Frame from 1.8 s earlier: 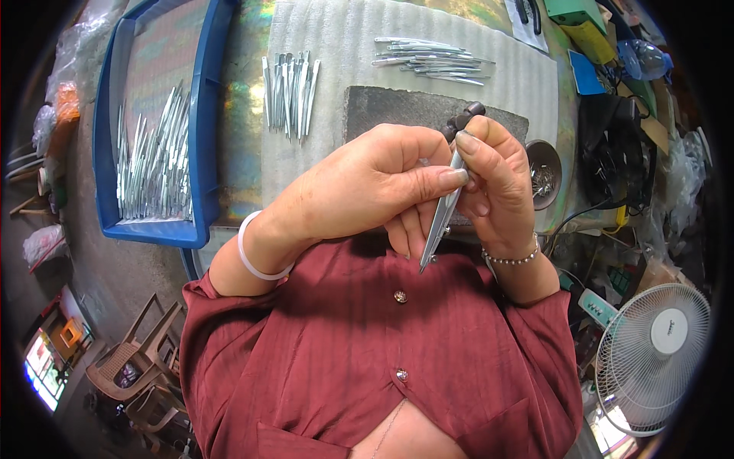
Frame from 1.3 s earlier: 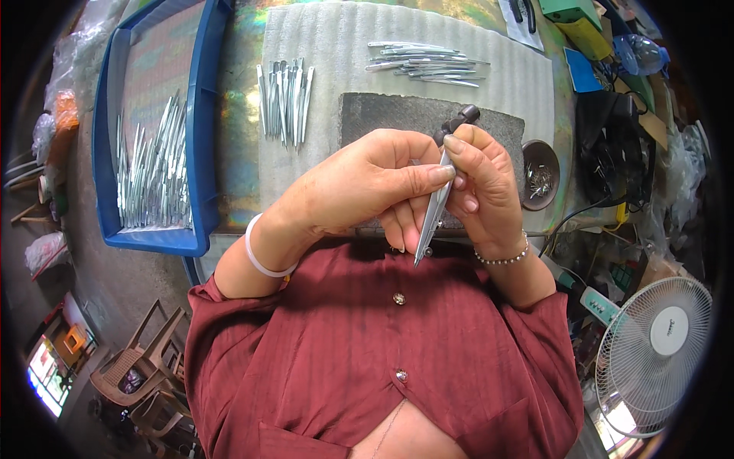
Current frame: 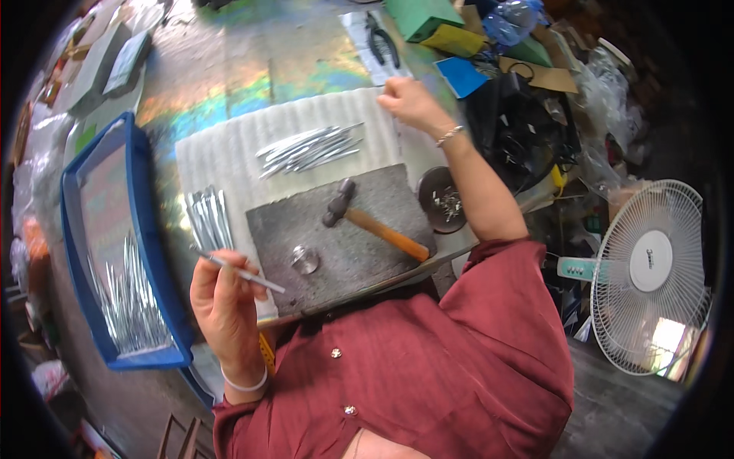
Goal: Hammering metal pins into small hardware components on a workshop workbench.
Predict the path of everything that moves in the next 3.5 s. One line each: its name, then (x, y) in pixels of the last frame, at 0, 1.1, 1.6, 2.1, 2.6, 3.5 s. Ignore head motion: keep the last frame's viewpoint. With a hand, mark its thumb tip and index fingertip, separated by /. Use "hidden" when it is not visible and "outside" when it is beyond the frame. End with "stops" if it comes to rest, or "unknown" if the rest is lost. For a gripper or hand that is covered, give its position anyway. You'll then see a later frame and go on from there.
slim silver metal compass leg: (241, 272) (325, 291) (324, 295) (324, 296) (318, 301) (317, 298)
left hand: (223, 266)/(232, 260) (336, 314)/(328, 305) (333, 310)/(334, 302) (329, 306)/(333, 298) (325, 312)/(328, 304) (325, 309)/(328, 302)
right hand: (383, 96)/(392, 97) (316, 275)/(313, 276) (311, 271)/(315, 277) (309, 269)/(313, 272) (301, 276)/(307, 278) (303, 270)/(309, 278)

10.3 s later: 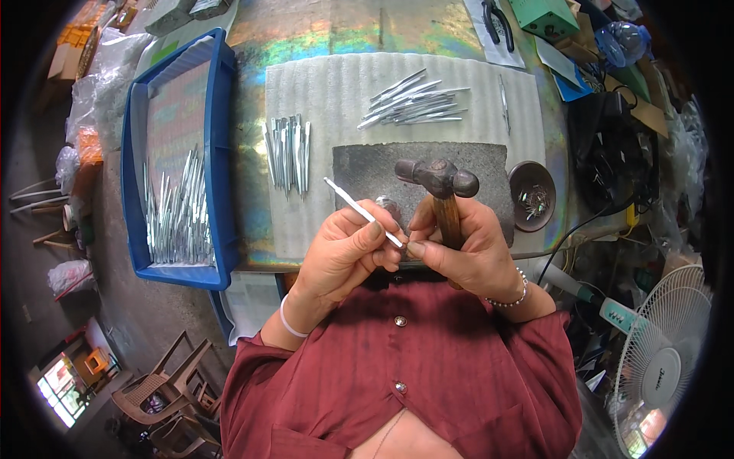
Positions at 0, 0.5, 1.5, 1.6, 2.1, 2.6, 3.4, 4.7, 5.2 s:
ball-peen hammer with wooden handle: (445, 202) (444, 209) (446, 194) (445, 193) (442, 195) (442, 188) (482, 265) (522, 250) (452, 187)
slim silver metal compass leg: (364, 212) (366, 211) (339, 207) (342, 208) (345, 216) (386, 238) (396, 226) (353, 214) (315, 182)
left hand: (368, 223)/(386, 222) (371, 221)/(388, 223) (371, 214)/(375, 210) (374, 216)/(377, 213) (376, 218)/(379, 217) (379, 229)/(391, 217) (389, 228)/(395, 220) (379, 224)/(380, 220) (337, 193)/(350, 185)
right hand: (417, 251)/(418, 228) (421, 255)/(414, 230) (432, 221)/(432, 206) (431, 221)/(432, 207) (430, 223)/(431, 211) (433, 231)/(427, 198) (481, 298)/(469, 256) (504, 278)/(500, 229) (481, 197)/(480, 167)

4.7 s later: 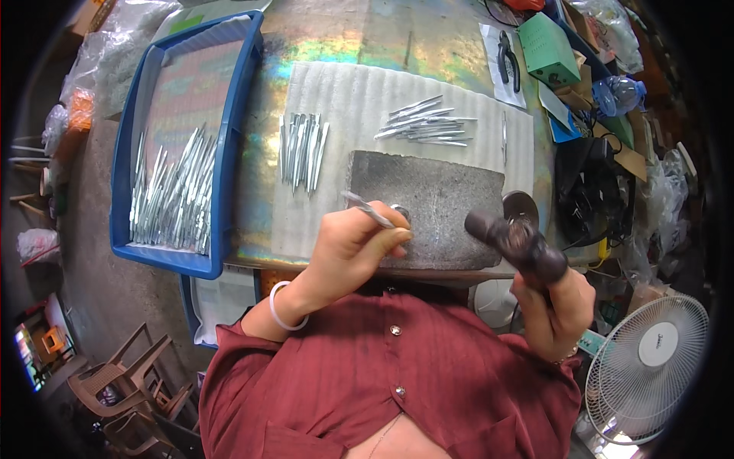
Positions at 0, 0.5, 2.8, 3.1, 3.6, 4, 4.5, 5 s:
ball-peen hammer with wooden handle: (528, 255) (454, 204) stops
slim silver metal compass leg: (505, 138) (505, 138) (421, 244) (415, 252) (423, 252) (531, 167) (514, 142) (514, 142)
slim silver metal compass leg: (373, 213) (347, 175) (399, 260) (407, 260) (414, 261) (401, 189) (391, 214) (422, 252)
left hand: (396, 226)/(399, 222) (368, 189)/(378, 185) (415, 238)/(409, 245) (424, 227)/(414, 236) (440, 231)/(421, 241) (401, 202)/(396, 203) (364, 199)/(363, 197) (414, 279)/(407, 266)
right hand: (508, 280)/(515, 234) (480, 215)/(482, 188) (422, 212)/(428, 222) (427, 195)/(436, 214) (438, 199)/(443, 215) (544, 122)/(534, 139) (461, 203)/(457, 167) (424, 245)/(414, 240)

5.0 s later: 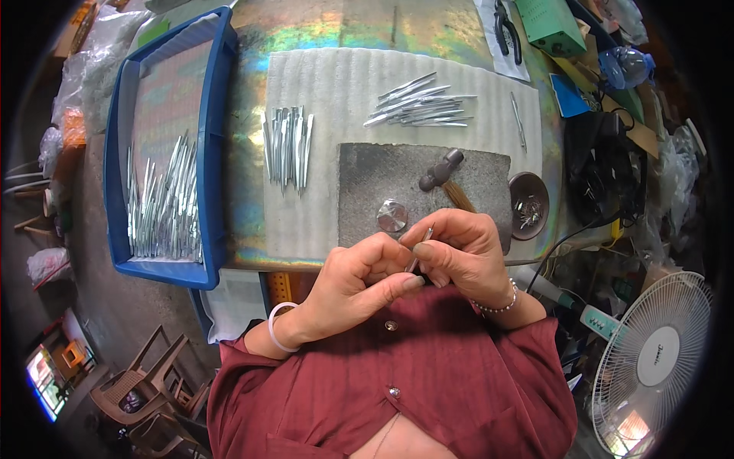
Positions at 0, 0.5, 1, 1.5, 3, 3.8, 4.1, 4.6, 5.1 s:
ball-peen hammer with wooden handle: (454, 193) (454, 193) (454, 193) (454, 193) (511, 179) (470, 213) (457, 209) (450, 208) (448, 194)
slim silver metal compass leg: (417, 255) (405, 270) (399, 264) (264, 195) hidden hidden hidden hidden hidden
slim silver metal compass leg: hidden hidden hidden hidden (334, 232) (369, 211) (377, 212) (354, 220) (329, 206)
left hand: (411, 283)/(403, 269) (408, 280)/(408, 268) (399, 269)/(400, 259) (261, 164)/(265, 163) (342, 235)/(340, 225) (389, 226)/(398, 218) (393, 227)/(402, 222) (391, 240)/(395, 233) (364, 218)/(369, 212)
right hand: (418, 249)/(407, 243) (405, 242)/(401, 246) (398, 232)/(392, 238) (450, 224)/(457, 175) (516, 198)/(522, 193) (452, 254)/(449, 243) (430, 253)/(430, 242) (426, 243)/(423, 229) (428, 218)/(429, 211)

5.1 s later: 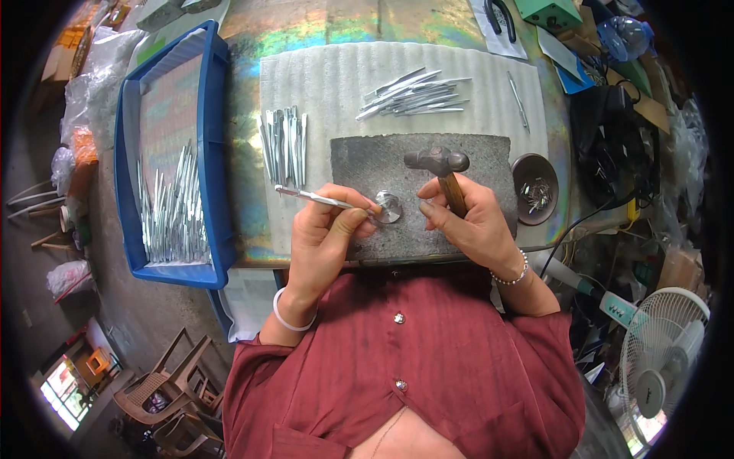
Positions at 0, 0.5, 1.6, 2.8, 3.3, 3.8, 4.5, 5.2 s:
ball-peen hammer with wooden handle: (447, 181) (448, 181) (443, 194) (436, 278) (512, 314) (472, 193) (455, 175) (455, 175)
slim silver metal compass leg: (518, 100) (518, 100) (518, 100) (518, 100) (518, 100) (518, 100) (511, 85) (447, 223)
slim silver metal compass leg: (325, 200) (340, 212) (387, 237) (400, 224) (396, 223) (306, 194) (322, 191) (411, 195)
left hand: (361, 210)/(365, 204) (373, 217)/(381, 212) (376, 229)/(395, 215) (387, 224)/(396, 217) (380, 224)/(392, 218) (345, 208)/(359, 206) (348, 204)/(347, 178) (405, 217)/(418, 198)
right hand: (426, 207)/(428, 200) (424, 211)/(428, 200) (433, 231)/(423, 195) (484, 293)/(471, 255) (513, 339)/(512, 310) (496, 228)/(493, 182) (515, 96)/(519, 81) (454, 213)/(447, 200)

